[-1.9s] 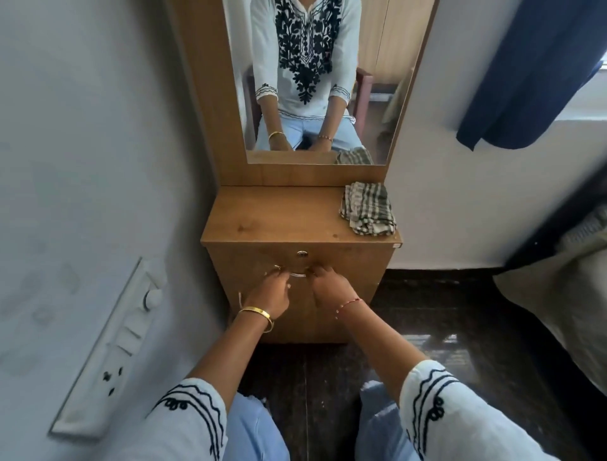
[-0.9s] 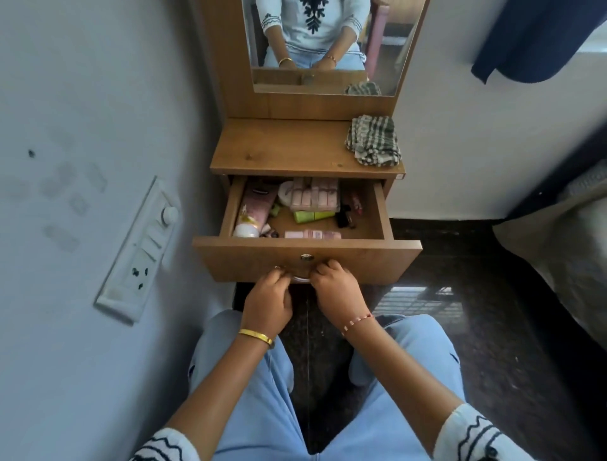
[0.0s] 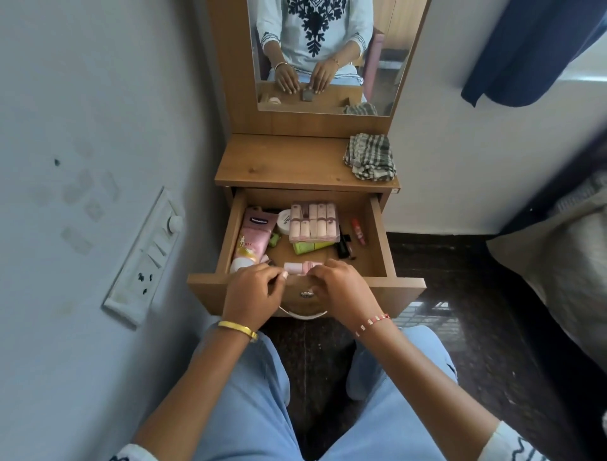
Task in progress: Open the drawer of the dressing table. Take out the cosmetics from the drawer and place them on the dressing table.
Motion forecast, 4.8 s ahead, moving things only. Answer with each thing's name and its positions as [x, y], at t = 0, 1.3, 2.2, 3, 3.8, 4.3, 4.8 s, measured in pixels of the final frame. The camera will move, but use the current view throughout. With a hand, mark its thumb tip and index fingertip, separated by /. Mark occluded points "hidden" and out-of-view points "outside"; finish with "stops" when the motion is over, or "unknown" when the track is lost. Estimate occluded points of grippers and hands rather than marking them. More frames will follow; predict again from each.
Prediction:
clear box of pink lipsticks: [314, 221] [310, 225] [298, 151] [303, 140] [298, 141] stops
pink Vaseline tube: [252, 238] [252, 238] [252, 238] [252, 238] [251, 230] [264, 211] [264, 212]
left hand: [284, 270]/[284, 276] [290, 241]/[291, 242] [279, 165]/[276, 162] [276, 153]/[275, 146] [245, 229]/[250, 216] [261, 222]/[254, 216] [265, 223]/[255, 211]
right hand: [313, 281]/[308, 271] [324, 237]/[329, 238] [315, 164]/[324, 169] [328, 159]/[330, 150] [258, 243]/[264, 248] [275, 219]/[275, 221] [288, 243]/[292, 224]

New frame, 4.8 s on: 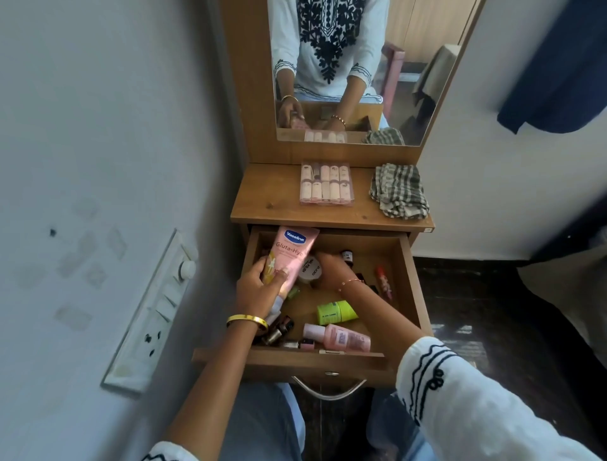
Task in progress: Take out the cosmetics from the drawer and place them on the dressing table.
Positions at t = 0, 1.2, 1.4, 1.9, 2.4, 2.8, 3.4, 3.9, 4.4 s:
pink Vaseline tube: [285, 263] [262, 199] [270, 198] [272, 186] stops
round white jar: [309, 268] [321, 190] [323, 184] [322, 168] stops
lime green cylindrical container: [337, 312] [337, 312] [337, 312] [337, 312] [337, 312] [337, 314] [327, 286] [295, 272] [291, 270]
pink bottle with pale cap: [339, 337] [339, 337] [339, 337] [339, 337] [339, 337] [339, 337] [339, 337] [339, 339] [336, 311]
left hand: [285, 268]/[273, 252] [263, 200]/[260, 203] [269, 196]/[263, 200] [271, 179]/[255, 177] [271, 202]/[265, 190] [295, 264]/[303, 255] [324, 302]/[318, 276] [311, 287]/[300, 270] [306, 284]/[291, 265]
right hand: [308, 284]/[312, 261] [314, 203]/[330, 171] [315, 195]/[331, 170] [324, 179]/[331, 162] [329, 200]/[328, 194] [350, 317]/[334, 294] [325, 285]/[334, 276] [333, 338]/[332, 327] [328, 318]/[330, 302]

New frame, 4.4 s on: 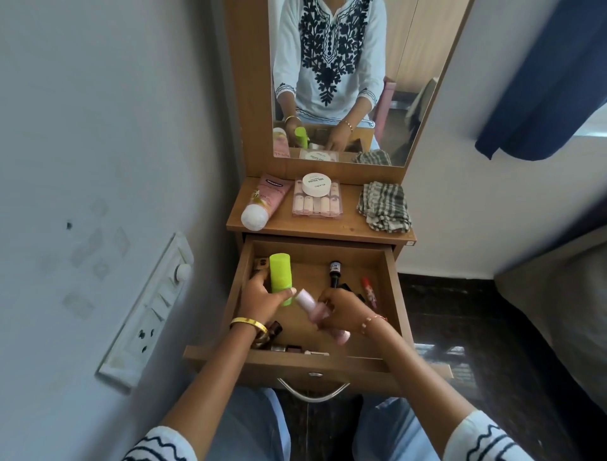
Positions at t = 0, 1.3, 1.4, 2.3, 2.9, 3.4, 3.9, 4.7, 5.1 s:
lime green cylindrical container: [281, 276] [314, 203] [318, 205] [340, 169] stops
pink bottle with pale cap: [322, 316] [350, 197] stops
black cosmetic tube: [348, 291] [348, 291] [348, 291] [348, 291] [348, 291] [335, 286] [323, 282] [308, 267] [309, 208]
black-capped bottle with white label: [335, 273] [335, 273] [335, 273] [335, 273] [335, 273] [335, 273] [333, 276] [330, 280] [336, 216]
left hand: [295, 289]/[281, 272] [323, 206]/[310, 200] [326, 207]/[313, 199] [318, 213]/[315, 197] [316, 219]/[315, 204] [310, 276]/[314, 265] [313, 280]/[312, 271] [305, 273]/[302, 265] [307, 215]/[302, 208]
right hand: [315, 323]/[317, 309] [361, 190]/[359, 195] [355, 187]/[353, 190] [343, 167]/[346, 149] [344, 173]/[348, 158] [343, 283]/[343, 277] [326, 275]/[330, 267] [330, 280]/[329, 274] [330, 216]/[335, 212]

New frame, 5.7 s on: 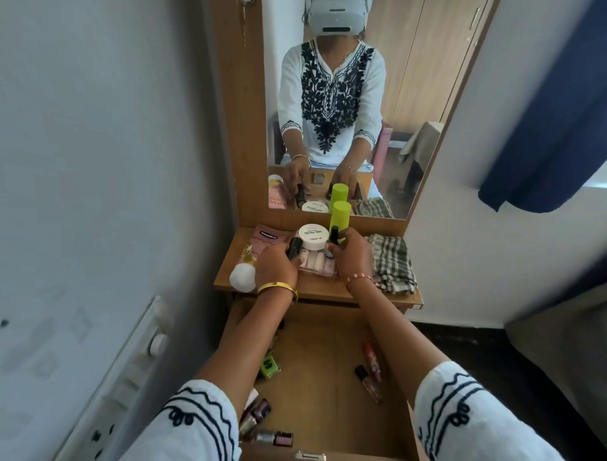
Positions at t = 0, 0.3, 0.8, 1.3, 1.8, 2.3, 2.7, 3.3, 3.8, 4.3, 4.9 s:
green nail polish bottle: [269, 366] [269, 366] [269, 366] [269, 366] [269, 366] [269, 366] [266, 373] [251, 353] [247, 349] [251, 343] [274, 253]
beige nail polish bottle: [262, 345] [262, 345] [262, 345] [262, 345] [262, 345] [262, 345] [262, 345] [265, 351] [267, 355] [288, 352] [329, 251]
left hand: [301, 254]/[288, 246] [299, 264]/[293, 249] [304, 264]/[295, 245] [299, 260]/[289, 243] [297, 254]/[285, 233] [264, 325]/[269, 312] [242, 344]/[254, 333] [254, 338]/[253, 346] [246, 339]/[244, 332] [253, 337]/[249, 330] [280, 254]/[271, 241]
right hand: [327, 243]/[336, 236] [330, 243]/[341, 240] [329, 270]/[328, 269] [336, 268]/[328, 269] [332, 276]/[328, 273] [299, 329]/[294, 328] [273, 378]/[265, 353] [268, 366]/[263, 346] [273, 358]/[261, 334] [286, 361]/[284, 341] [323, 255]/[322, 255]

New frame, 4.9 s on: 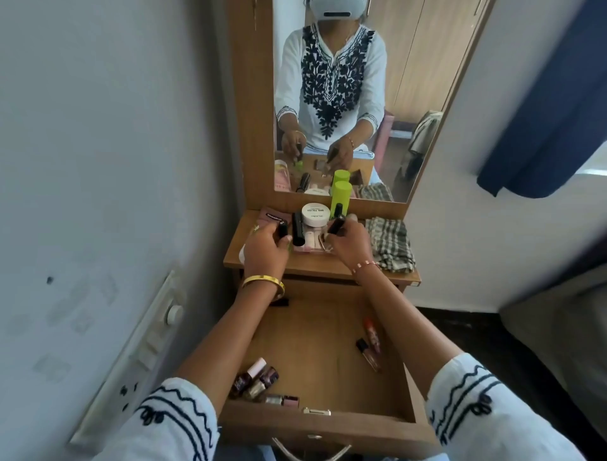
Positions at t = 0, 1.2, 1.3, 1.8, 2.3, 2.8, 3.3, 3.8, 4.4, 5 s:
beige nail polish bottle: [333, 231] [312, 223] stops
mustard yellow nail polish bottle: [280, 302] [280, 302] [280, 302] [280, 302] [266, 303] [294, 310] [318, 259] [336, 231] [325, 228] [325, 226]
brown nail polish bottle: hidden [253, 323] [253, 323] [260, 322] [267, 321] [273, 320] [284, 277] [288, 257] [287, 237] [285, 236]
left hand: [287, 233]/[278, 221] [279, 216]/[277, 199] [280, 221]/[279, 208] [256, 317]/[262, 305] [256, 318]/[257, 312] [273, 324]/[267, 308] [290, 275]/[284, 264] [289, 250]/[283, 235] [288, 235]/[288, 217] [280, 233]/[281, 214]
right hand: [328, 235]/[326, 234] [320, 215]/[325, 204] [322, 219]/[325, 209] [288, 319]/[282, 307] [286, 310]/[281, 301] [302, 303]/[300, 299] [328, 244]/[329, 238] [345, 221]/[345, 214] [330, 211]/[330, 207] [332, 209]/[329, 202]

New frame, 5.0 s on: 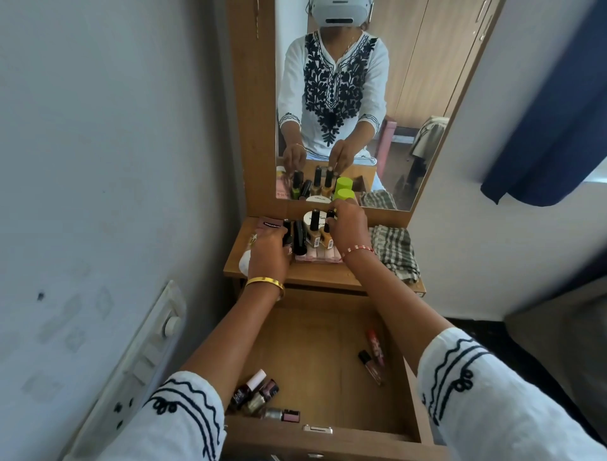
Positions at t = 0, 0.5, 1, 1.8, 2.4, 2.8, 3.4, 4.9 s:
dark nail polish with white cap: [247, 391] [247, 391] [247, 391] [276, 380] [271, 345] [293, 274] [301, 260] [303, 257]
glitter nail polish with gold cap: [263, 395] [263, 395] [263, 395] [284, 389] [306, 353] [332, 267] [318, 261] [315, 255]
left hand: [282, 242]/[282, 222] [280, 263]/[283, 250] [250, 329]/[257, 318] [267, 380]/[274, 374] [264, 356]/[270, 337] [298, 291]/[290, 267] [301, 273]/[295, 251] [296, 416]/[293, 406]
right hand: [334, 218]/[331, 210] [322, 252]/[320, 248] [267, 394]/[250, 371] [292, 390]/[280, 367] [306, 358]/[305, 350] [334, 273]/[330, 263] [321, 268]/[323, 255] [349, 360]/[350, 342]

